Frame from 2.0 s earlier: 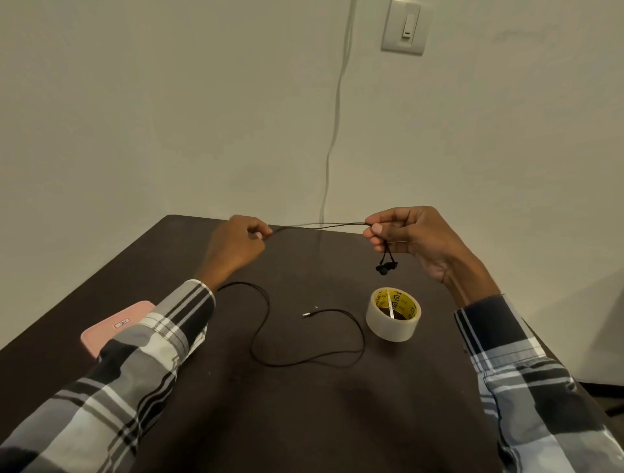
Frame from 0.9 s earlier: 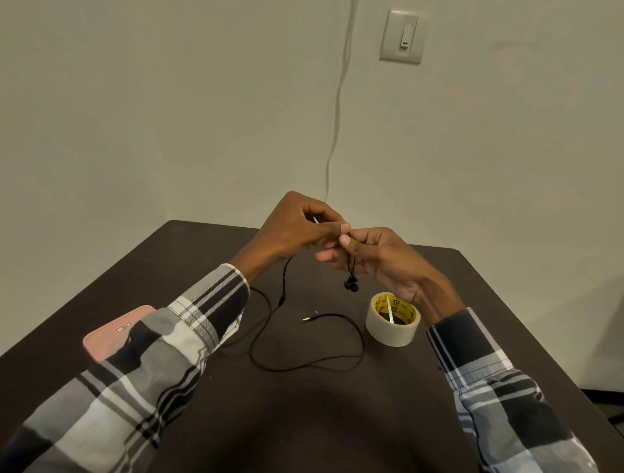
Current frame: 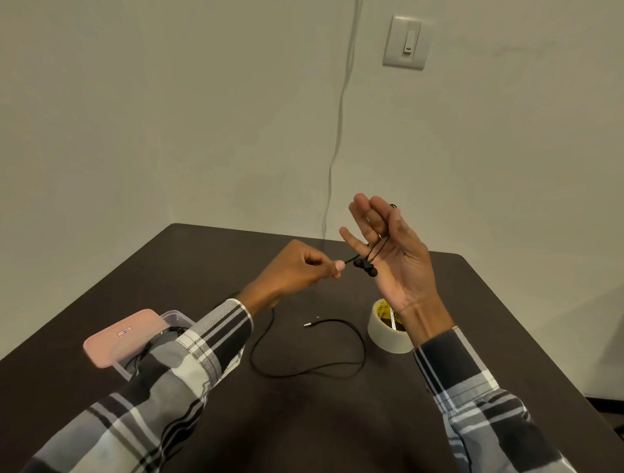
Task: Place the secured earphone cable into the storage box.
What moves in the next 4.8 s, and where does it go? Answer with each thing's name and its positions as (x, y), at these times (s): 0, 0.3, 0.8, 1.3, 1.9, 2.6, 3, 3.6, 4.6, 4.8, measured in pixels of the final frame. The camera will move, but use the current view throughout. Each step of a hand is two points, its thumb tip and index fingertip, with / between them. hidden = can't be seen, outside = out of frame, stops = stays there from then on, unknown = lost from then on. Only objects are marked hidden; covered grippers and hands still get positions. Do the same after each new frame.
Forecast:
black wired earphones: (371, 254) (358, 262) (336, 286) (381, 235) (354, 269) (346, 277) (363, 260) (370, 256) (339, 274) (342, 277)
left hand: (344, 261)/(340, 277) (336, 262)/(327, 273) (344, 225)/(314, 252) (323, 250)/(323, 262) (345, 268)/(341, 276) (342, 230)/(336, 228) (331, 231)/(325, 239) (343, 264)/(338, 274) (342, 233)/(309, 253) (344, 220)/(310, 239)
right hand: (389, 211)/(365, 200) (349, 237)/(332, 235) (329, 267)/(312, 278) (407, 209)/(401, 216) (345, 237)/(329, 246) (345, 251)/(326, 266) (380, 235)/(373, 247) (382, 226)/(365, 218) (327, 260)/(314, 265) (332, 263)/(319, 275)

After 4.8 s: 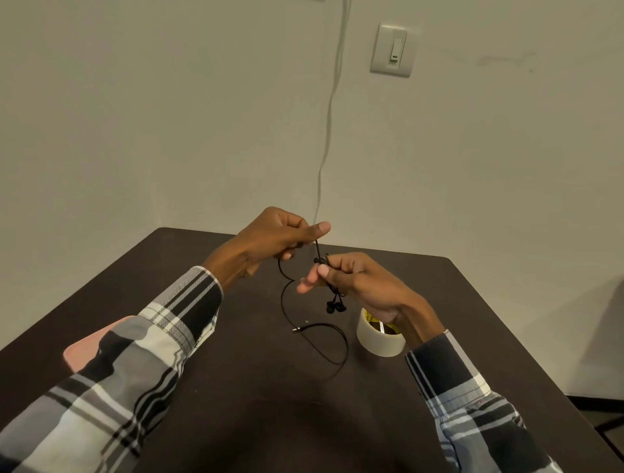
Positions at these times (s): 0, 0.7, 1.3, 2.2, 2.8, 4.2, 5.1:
black wired earphones: (329, 281) (365, 250) (353, 269) (348, 266) (355, 260) (342, 254) (346, 255)
left hand: (330, 224)/(297, 243) (332, 251)/(330, 270) (341, 281)/(332, 296) (336, 227)/(328, 252) (343, 278)/(336, 297) (327, 263)/(335, 258) (326, 250)/(345, 259)
right hand: (319, 267)/(307, 279) (380, 226)/(370, 227) (343, 248)/(331, 257) (357, 248)/(352, 264) (352, 234)/(335, 246) (351, 232)/(345, 245) (361, 247)/(368, 259)

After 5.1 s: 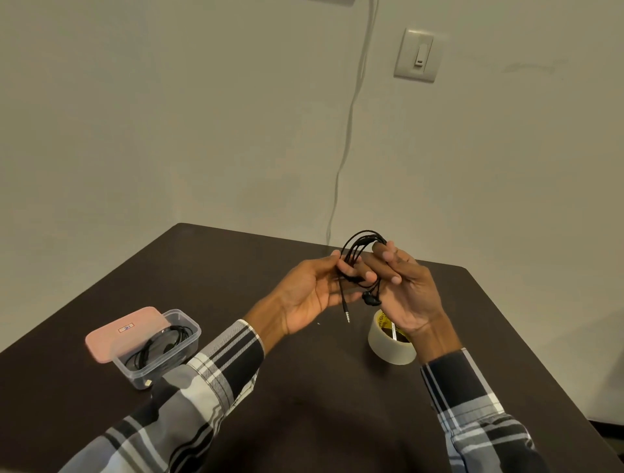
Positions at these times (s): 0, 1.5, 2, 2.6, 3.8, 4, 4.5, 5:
black wired earphones: (363, 259) (342, 268) (340, 272) (330, 271) (329, 293) (320, 304) (309, 340) (307, 350)
left hand: (342, 253)/(361, 263) (330, 277)/(339, 265) (331, 269)/(339, 265) (332, 271)/(335, 264) (322, 298)/(323, 286) (307, 299)/(309, 291) (296, 330)/(301, 329) (298, 337)/(296, 325)
right hand: (379, 252)/(385, 264) (364, 252)/(361, 264) (363, 253)/(357, 267) (352, 258)/(336, 265) (344, 275)/(331, 280) (336, 293)/(333, 290) (327, 330)/(329, 331) (322, 334)/(329, 341)

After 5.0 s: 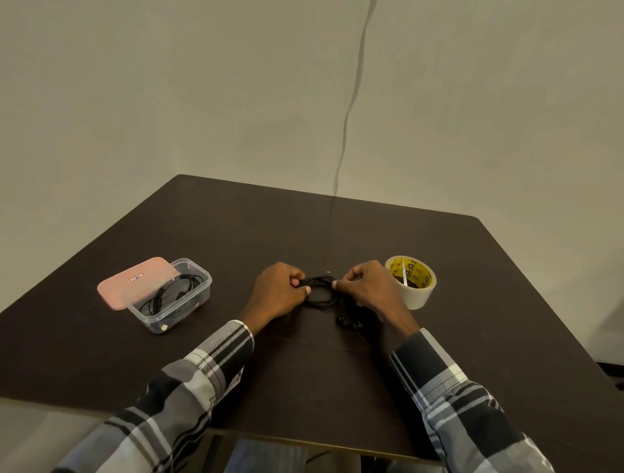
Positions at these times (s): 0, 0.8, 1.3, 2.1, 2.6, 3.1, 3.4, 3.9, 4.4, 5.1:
black wired earphones: (322, 293) (360, 288) stops
clear tape roll with yellow core: (409, 281) (409, 281) (409, 281) (409, 281) (409, 281) (405, 280) (403, 273) (395, 270) (399, 272) (390, 270)
small metal scissors: (405, 275) (405, 275) (404, 264) (403, 245) (407, 248) (395, 278) (403, 266) (405, 258) (411, 256) (407, 260)
left hand: (309, 285)/(305, 274) (352, 254)/(348, 258) (368, 261)/(367, 263) (389, 228)/(388, 231) (390, 223)/(391, 231) (383, 272)/(392, 250) (375, 262)/(383, 255) (364, 251)/(369, 245) (342, 232)/(347, 230) (365, 249)/(364, 253)
right hand: (332, 282)/(339, 288) (407, 247)/(412, 253) (396, 270)/(409, 266) (401, 252)/(396, 239) (410, 263)/(408, 257) (398, 291)/(397, 281) (400, 281)/(400, 272) (402, 277)/(399, 271) (400, 274)/(402, 273) (398, 275)/(395, 271)

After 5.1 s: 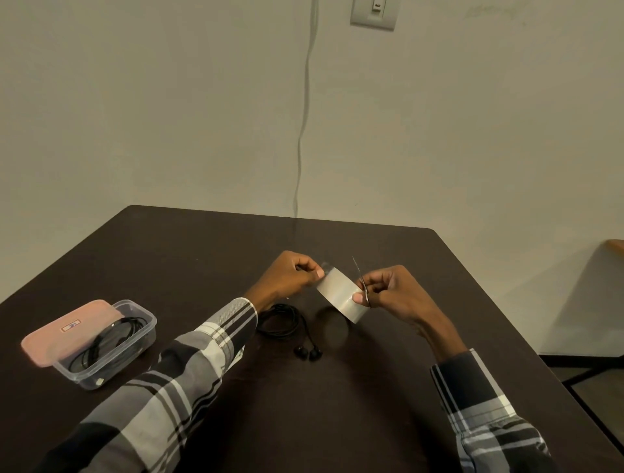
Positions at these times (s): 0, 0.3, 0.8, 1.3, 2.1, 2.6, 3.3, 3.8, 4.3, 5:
clear tape roll with yellow core: (343, 295) (339, 293) (335, 298) (336, 300) (336, 309) (335, 310) (331, 305) (327, 304) (331, 309) (332, 308)
small metal scissors: (362, 281) (358, 277) (353, 276) (353, 272) (354, 277) (374, 281) (376, 281) (371, 275) stops
left hand: (322, 272)/(322, 276) (318, 268)/(317, 272) (311, 267)/(312, 270) (314, 253)/(317, 256) (341, 249)/(336, 247) (346, 253)/(348, 250) stops
right hand: (355, 297)/(351, 293) (349, 293)/(347, 290) (343, 292)/(346, 296) (340, 286)/(350, 295) (339, 292)/(350, 290) (364, 301)/(378, 285) (374, 300)/(386, 281) (369, 293)/(380, 275) (369, 295)/(377, 279) (368, 299)/(377, 275)

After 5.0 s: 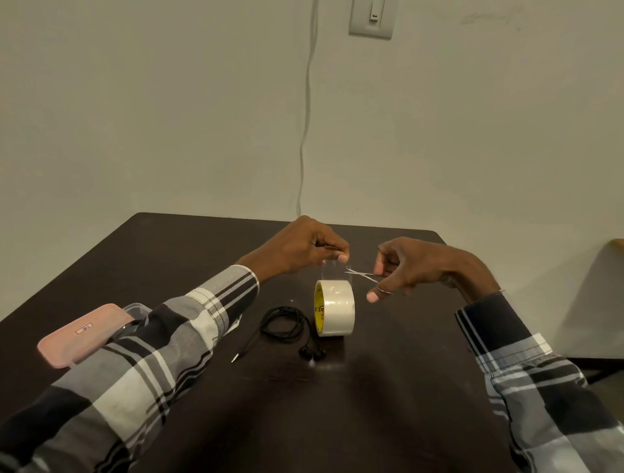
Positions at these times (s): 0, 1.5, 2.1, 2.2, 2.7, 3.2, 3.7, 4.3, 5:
clear tape roll with yellow core: (334, 307) (341, 310) (332, 309) (332, 307) (337, 299) (349, 294) (365, 303) (359, 309) (359, 309)
small metal scissors: (369, 277) (362, 276) (355, 280) (359, 279) (379, 249) (367, 277) (375, 290) (364, 298) (367, 300)
cut piece of clear tape: hidden hidden (344, 243) (339, 246) (334, 252) (320, 256) (328, 273) (324, 268) (307, 267)
left hand: (347, 257)/(348, 254) (353, 258)/(354, 257) (339, 238)/(344, 230) (338, 261)/(336, 236) (346, 303)/(331, 244) (350, 285)/(328, 255) (357, 294)/(337, 269) (327, 280)/(325, 262) (298, 268)/(306, 258)
right hand: (369, 298)/(378, 275) (366, 295)/(373, 273) (363, 300)/(371, 281) (362, 298)/(371, 280) (370, 266)/(388, 253) (360, 292)/(372, 289) (367, 303)/(378, 300) (367, 304)/(371, 303) (305, 256)/(320, 250)

